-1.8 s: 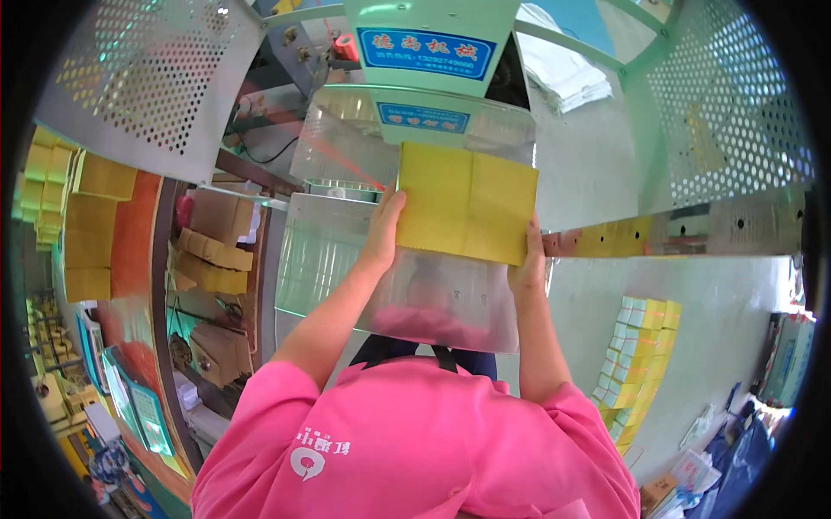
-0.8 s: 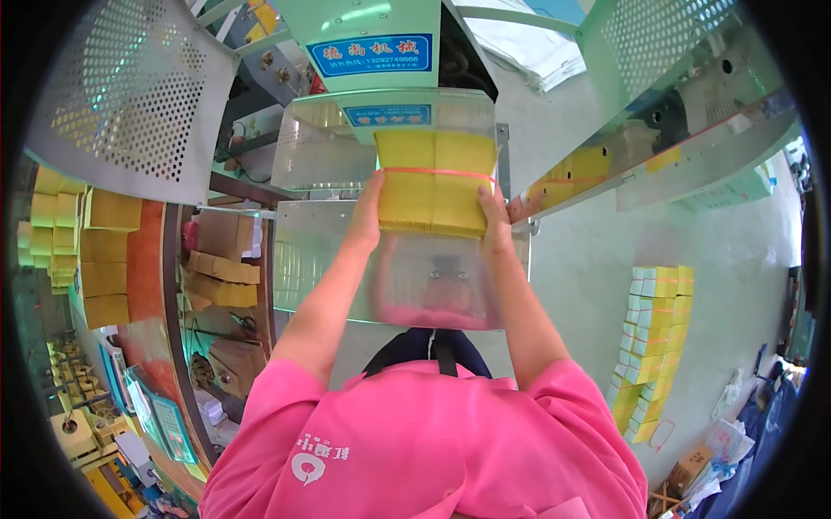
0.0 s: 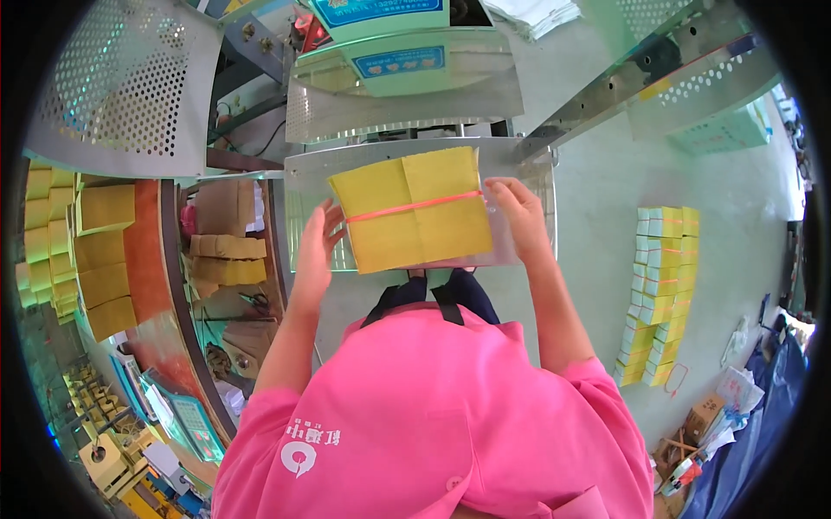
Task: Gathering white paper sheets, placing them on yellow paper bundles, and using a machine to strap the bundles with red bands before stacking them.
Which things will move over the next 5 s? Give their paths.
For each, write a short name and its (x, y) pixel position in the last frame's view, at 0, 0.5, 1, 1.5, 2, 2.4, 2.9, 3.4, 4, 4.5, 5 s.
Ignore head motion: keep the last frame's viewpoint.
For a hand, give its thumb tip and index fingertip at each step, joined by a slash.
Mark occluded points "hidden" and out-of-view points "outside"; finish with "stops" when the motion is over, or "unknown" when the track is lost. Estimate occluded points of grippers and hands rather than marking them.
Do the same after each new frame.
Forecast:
yellow paper bundle: (413, 209) (417, 199) (418, 186) (405, 186) (433, 215) (596, 358) (651, 378) (649, 360) (647, 336) stops
left hand: (316, 211)/(335, 202) (351, 185)/(358, 168) (341, 242)/(339, 194) (362, 226)/(361, 209) (368, 263)/(367, 245) (565, 378)/(567, 341) (653, 376)/(644, 359) (652, 356)/(642, 350) (639, 338)/(628, 336) (641, 338)/(634, 334) (634, 333)/(627, 320)
right hand: (499, 186)/(488, 184) (503, 157)/(479, 146) (509, 185)/(513, 157) (467, 180)/(479, 141) (525, 202)/(512, 182) (614, 371)/(607, 363) (657, 398)/(653, 386) (657, 366)/(650, 362) (661, 330)/(655, 331) (650, 344)/(640, 346) (640, 350)/(638, 351)

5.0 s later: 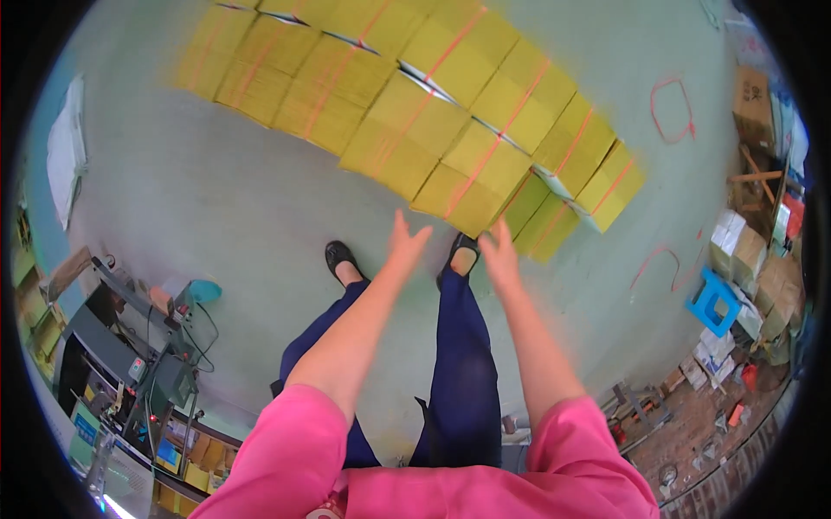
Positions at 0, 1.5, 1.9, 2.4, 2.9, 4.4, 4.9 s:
left hand: (428, 228)/(403, 213) (361, 491)/(365, 483) (290, 513)/(292, 505) outside outside outside outside
right hand: (482, 235)/(499, 219) (280, 439)/(282, 433) (237, 465)/(238, 459) (230, 518)/(232, 517) outside/(240, 518) outside outside

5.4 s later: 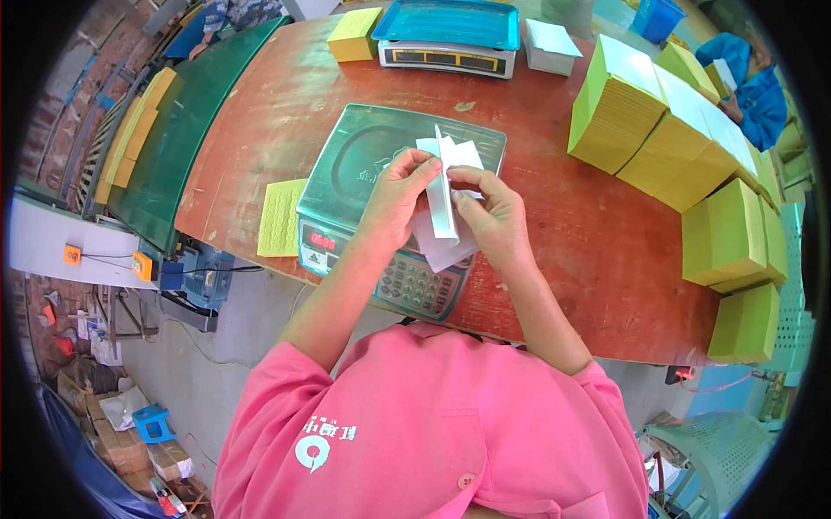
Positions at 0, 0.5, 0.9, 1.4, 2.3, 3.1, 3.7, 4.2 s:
yellow paper bundle: (723, 234) (723, 234) (723, 234) (723, 234) (723, 234) (710, 255) (643, 334) (558, 488)
white paper sheet: (440, 192) (436, 197) (536, 232) (756, 232) (735, 207) (737, 247) (674, 322) (593, 453)
white paper sheet: (448, 195) (449, 206) (581, 221) (659, 308) (662, 310) (682, 284) (595, 386) outside
left hand: (438, 160)/(436, 163) (422, 171)/(426, 174) (511, 217)/(526, 155) (752, 210)/(752, 195) (730, 190)/(726, 149) (742, 233)/(742, 220) (684, 303)/(710, 268) (575, 450)/(604, 431)
right hand: (462, 197)/(454, 175) (453, 187)/(466, 166) (608, 244)/(607, 247) (667, 322)/(666, 330) (668, 324)/(669, 329) (691, 300)/(697, 286) (597, 385)/(605, 370) outside/(535, 516)

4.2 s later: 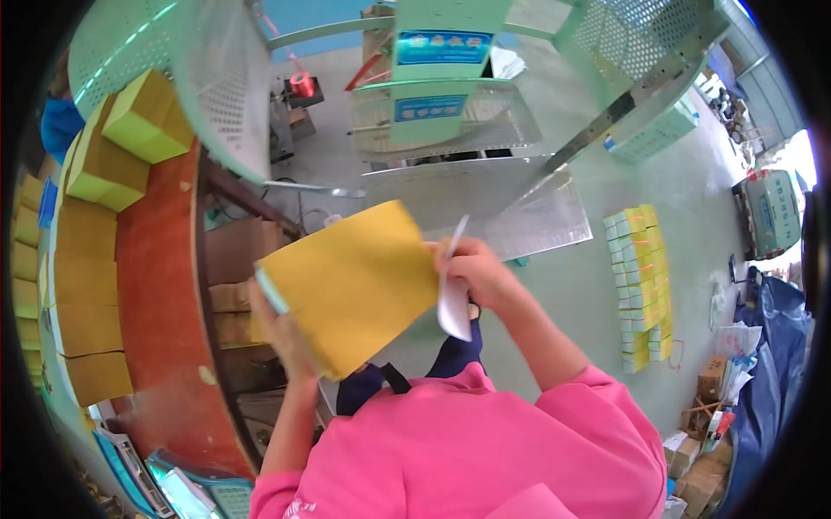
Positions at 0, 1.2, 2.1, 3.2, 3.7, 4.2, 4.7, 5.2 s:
yellow paper bundle: (351, 285) (495, 219) (513, 212) (506, 219) (508, 201) (511, 183) (521, 180) (509, 204)
white paper sheet: (453, 283) (533, 201) (553, 187) hidden (553, 169) (551, 172) (550, 176) (548, 179)
left hand: (287, 309)/(257, 280) (445, 228)/(443, 221) (465, 224)/(454, 215) (444, 237)/(445, 230) (460, 217)/(461, 218) (461, 218)/(452, 205) (463, 198)/(464, 201) (446, 200)/(455, 215)
right hand: (441, 268)/(428, 263) (538, 204)/(534, 188) (560, 182)/(545, 184) (554, 189)/(547, 192) (553, 185)/(543, 178) (560, 176)/(556, 166) (566, 167)/(555, 158) (554, 178)/(541, 178)

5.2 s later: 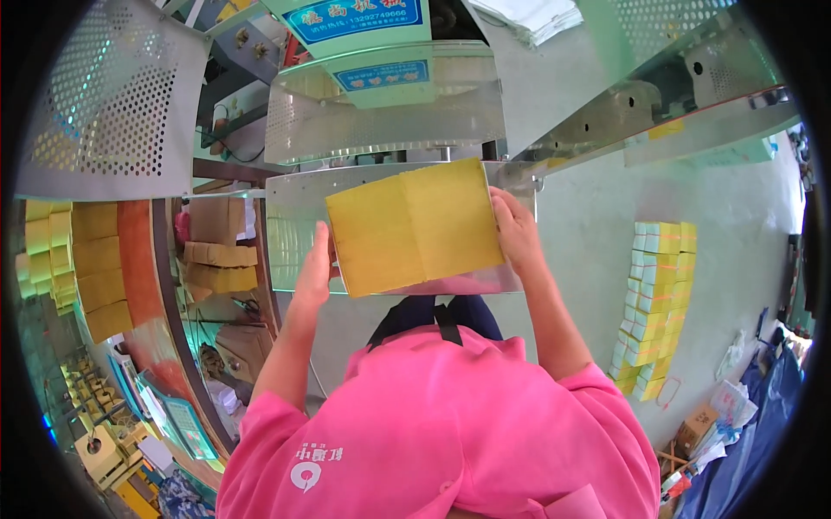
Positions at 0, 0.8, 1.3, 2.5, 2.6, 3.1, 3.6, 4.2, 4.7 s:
yellow paper bundle: (414, 227) (421, 158) (418, 157) (430, 147) (428, 148) (402, 218) (410, 218) stops
left hand: (320, 224)/(353, 229) (353, 156)/(368, 143) (356, 161)/(363, 143) (375, 145)/(388, 139) (369, 146)/(384, 139) (338, 226)/(353, 219) (341, 225)/(343, 220) (341, 212)/(361, 208) (349, 236)/(358, 216)
right hand: (495, 199)/(486, 192) (497, 151)/(493, 133) (494, 147)/(485, 128) (490, 140)/(483, 137) (490, 139)/(484, 133) (458, 210)/(464, 202) (482, 197)/(477, 192) (475, 192)/(466, 190) (487, 204)/(484, 185)

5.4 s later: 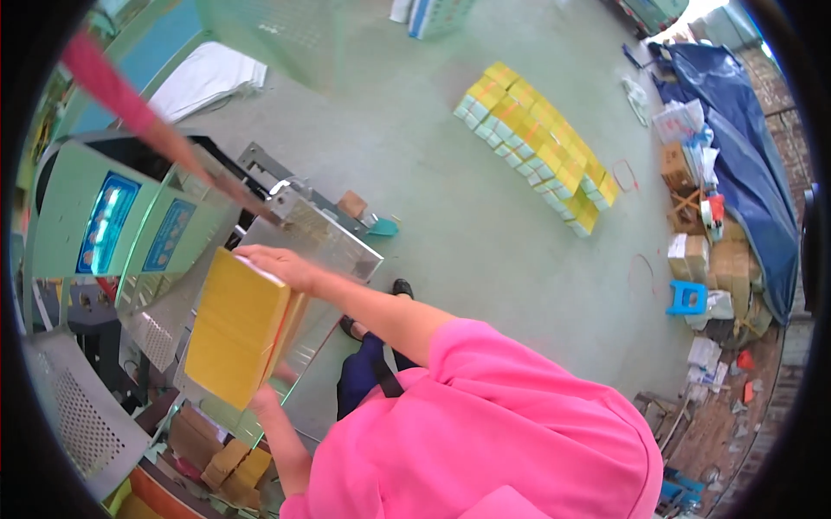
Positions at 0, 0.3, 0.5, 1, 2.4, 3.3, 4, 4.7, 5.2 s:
yellow paper bundle: (243, 327) (356, 307) (527, 252) (624, 219) (584, 187) (584, 189) hidden hidden hidden
left hand: (238, 354)/(224, 339) (287, 368)/(278, 352) (406, 284)/(397, 271) (569, 207)/(560, 217) (562, 206)/(563, 212) (556, 240)/(544, 230) (577, 330)/(576, 331) (505, 440)/(499, 432) outside
right hand: (251, 262)/(236, 255) (382, 247)/(360, 235) (524, 239)/(505, 232) (614, 230)/(602, 231) (590, 203)/(589, 205) (598, 255)/(594, 248) (577, 230)/(569, 228) (459, 337)/(452, 337) (340, 458)/(338, 452)

